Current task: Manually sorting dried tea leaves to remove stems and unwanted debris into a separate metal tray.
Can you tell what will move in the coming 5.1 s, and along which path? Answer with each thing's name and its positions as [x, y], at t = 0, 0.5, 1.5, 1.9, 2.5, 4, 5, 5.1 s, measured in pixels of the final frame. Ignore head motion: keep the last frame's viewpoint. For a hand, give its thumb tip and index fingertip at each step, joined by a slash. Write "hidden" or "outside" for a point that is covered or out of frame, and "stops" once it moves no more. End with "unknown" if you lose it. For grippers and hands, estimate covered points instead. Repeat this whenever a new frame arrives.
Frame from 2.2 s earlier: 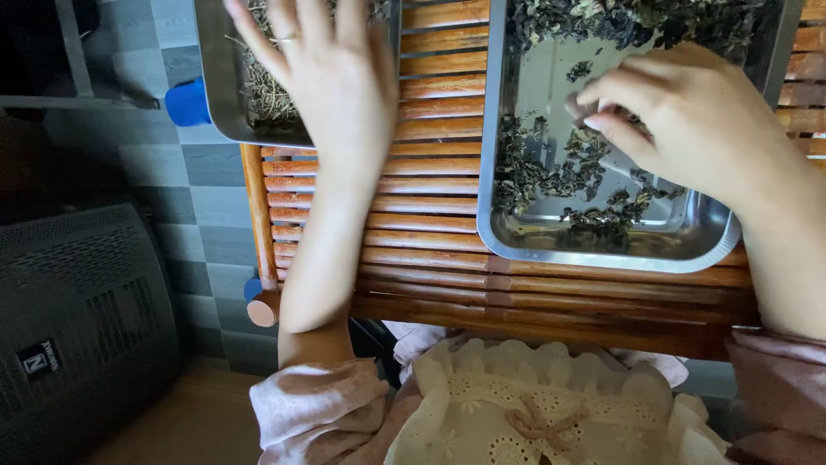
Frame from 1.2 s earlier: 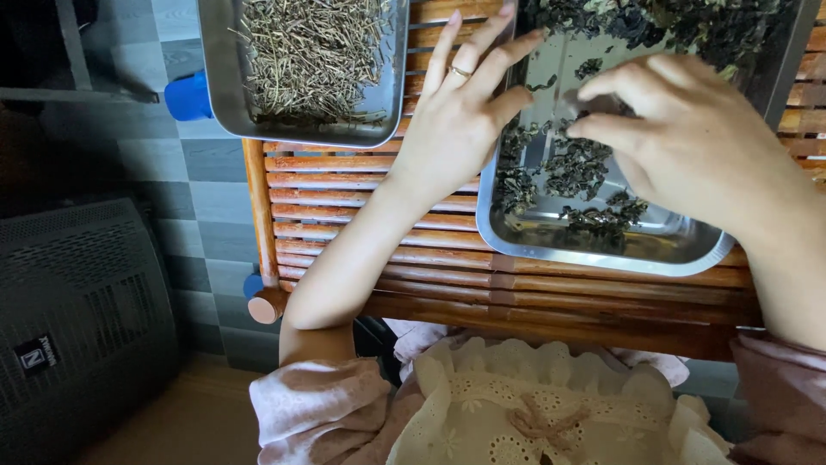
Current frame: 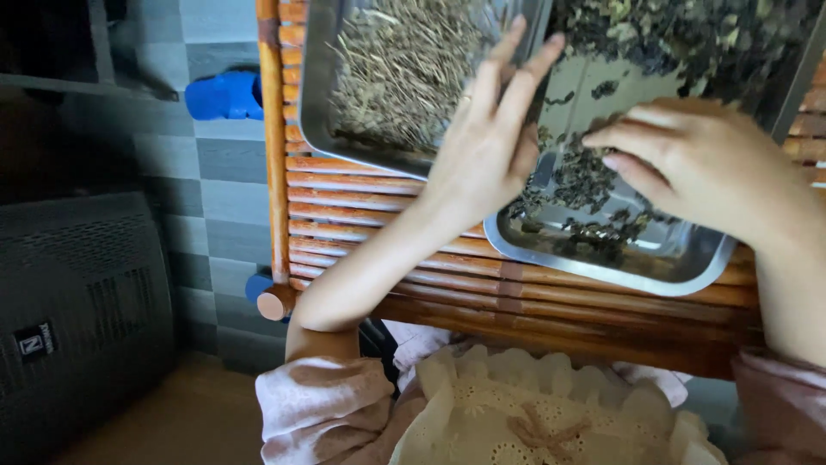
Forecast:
small metal tray of tea stems: [416, 72] [422, 51] stops
left hand: [514, 120]/[551, 44] [598, 253]/[638, 226] [579, 157]/[587, 150] [546, 118]/[563, 124] [548, 133]/[559, 136] [600, 210]/[601, 212] [577, 170]/[603, 158] [578, 171]/[606, 156]
right hand: [613, 158]/[588, 143] [691, 82]/[677, 46] [646, 150]/[634, 140] [685, 109]/[674, 113] [614, 177]/[612, 167] [747, 86]/[722, 85] [742, 111]/[713, 88] [773, 97]/[743, 61]

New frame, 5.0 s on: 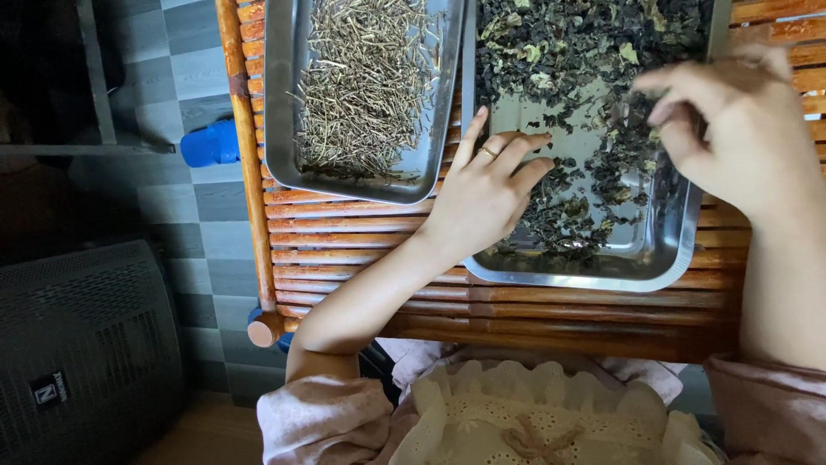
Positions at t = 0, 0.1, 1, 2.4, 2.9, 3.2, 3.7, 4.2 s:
left hand: [526, 177]/[546, 164] [526, 178]/[547, 162] [531, 174]/[549, 160] [551, 172]/[545, 144] [550, 174]/[547, 164] [550, 174]/[550, 164] [552, 178]/[549, 170] [554, 180]/[547, 175]
right hand: [667, 108]/[636, 91] [691, 93]/[658, 64] [698, 79]/[655, 61] [568, 168]/[570, 155] [593, 162]/[590, 139] [680, 113]/[651, 120] [688, 100]/[668, 95] [660, 130]/[653, 142]

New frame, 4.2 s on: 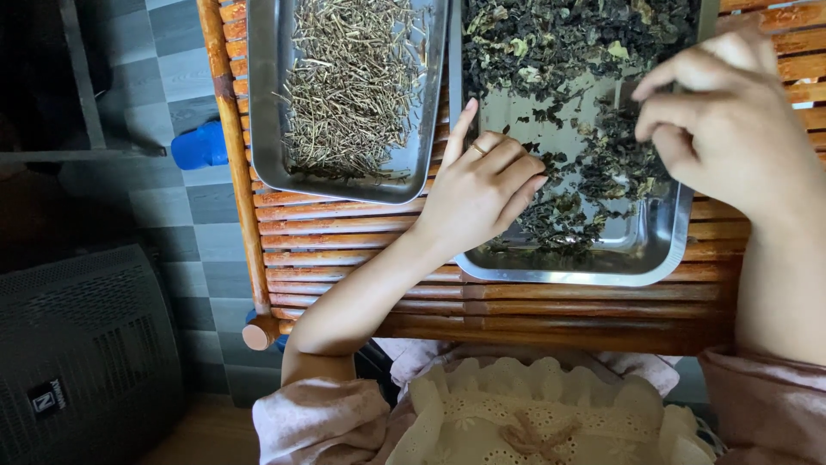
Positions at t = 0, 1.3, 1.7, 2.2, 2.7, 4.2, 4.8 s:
left hand: [544, 176]/[538, 171] [551, 182]/[533, 171] [544, 182]/[542, 169] [534, 170]/[537, 150] [528, 168]/[532, 150] [523, 167]/[536, 152] [517, 168]/[524, 180]
right hand: [650, 123]/[643, 135] [611, 134]/[580, 99] [592, 139]/[567, 128] [607, 118]/[564, 91] [577, 130]/[556, 125] [580, 177]/[548, 173] [615, 145]/[572, 138]

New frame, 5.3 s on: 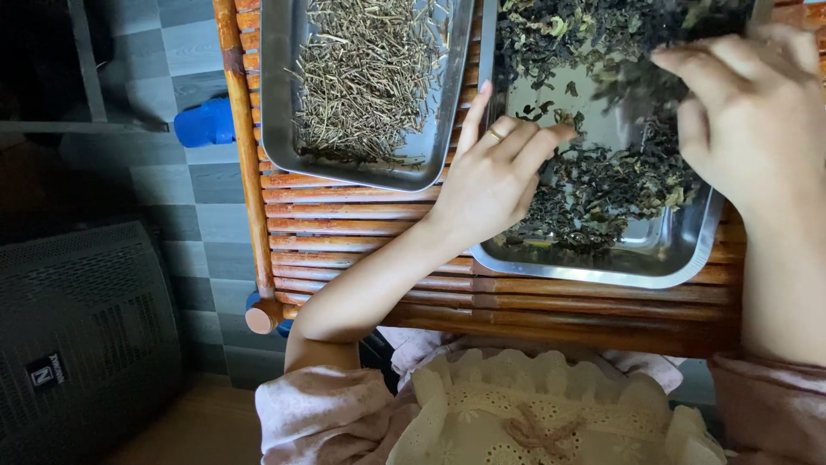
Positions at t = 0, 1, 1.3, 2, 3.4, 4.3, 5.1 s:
left hand: [522, 150]/[564, 130] [534, 157]/[573, 131] [541, 164]/[572, 138] [557, 157]/[575, 134] [450, 89]/[451, 68] [552, 173]/[561, 163] [553, 177]/[564, 164]
right hand: [691, 93]/[663, 50] [743, 73]/[691, 61] [665, 95]/[663, 93] [650, 109]/[664, 113] [698, 90]/[683, 75] [679, 153]/[636, 142] [719, 91]/[677, 73]

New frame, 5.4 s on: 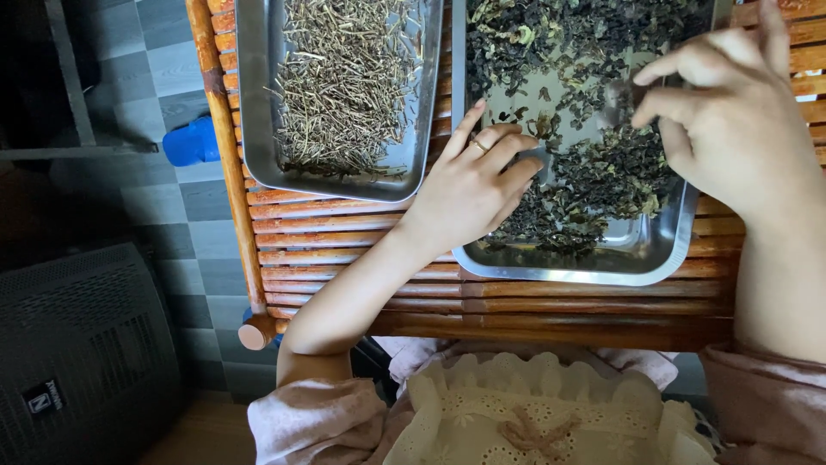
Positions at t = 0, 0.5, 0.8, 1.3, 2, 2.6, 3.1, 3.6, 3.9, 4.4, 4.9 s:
left hand: [530, 181]/[538, 167] [532, 182]/[541, 168] [531, 181]/[539, 167] [530, 182]/[538, 168] [530, 181]/[538, 167] [529, 180]/[537, 169] [529, 182]/[536, 170] [533, 179]/[536, 169] [530, 178]/[536, 169] [536, 174]/[545, 148] [549, 179]/[541, 169]
right hand: [654, 116]/[637, 120] [643, 110]/[605, 76] [650, 97]/[637, 97] [627, 107]/[601, 82] [616, 121]/[589, 114] [604, 111]/[608, 93] [599, 118]/[610, 112] [601, 119]/[596, 104] [608, 106]/[618, 106] [574, 166]/[579, 146] [554, 180]/[563, 155]

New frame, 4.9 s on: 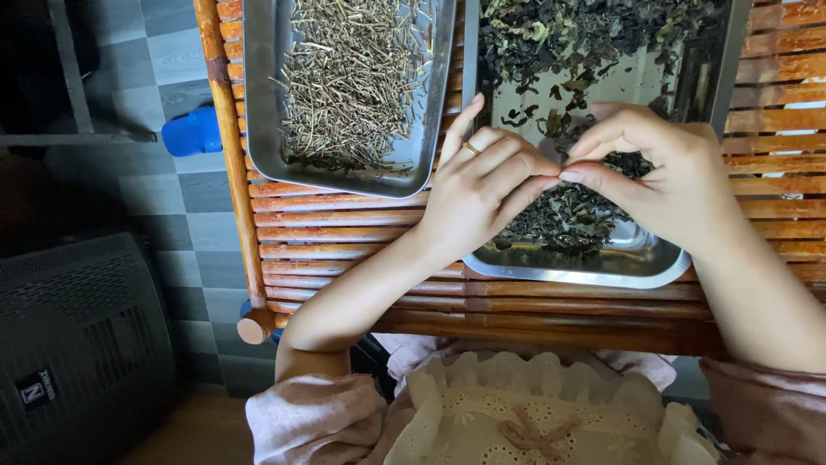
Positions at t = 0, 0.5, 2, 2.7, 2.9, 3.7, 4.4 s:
left hand: [560, 177]/[552, 168] [553, 171]/[547, 166] [413, 81]/[406, 96] [525, 112]/[530, 115] [535, 102]/[543, 106] [383, 85]/[373, 89] [561, 192]/[598, 175]
right hand: [564, 178]/[575, 154] [568, 183]/[564, 162] [622, 106]/[642, 105] [635, 93]/[647, 97] [703, 59]/[709, 64] [696, 73]/[686, 60] [629, 187]/[616, 182]

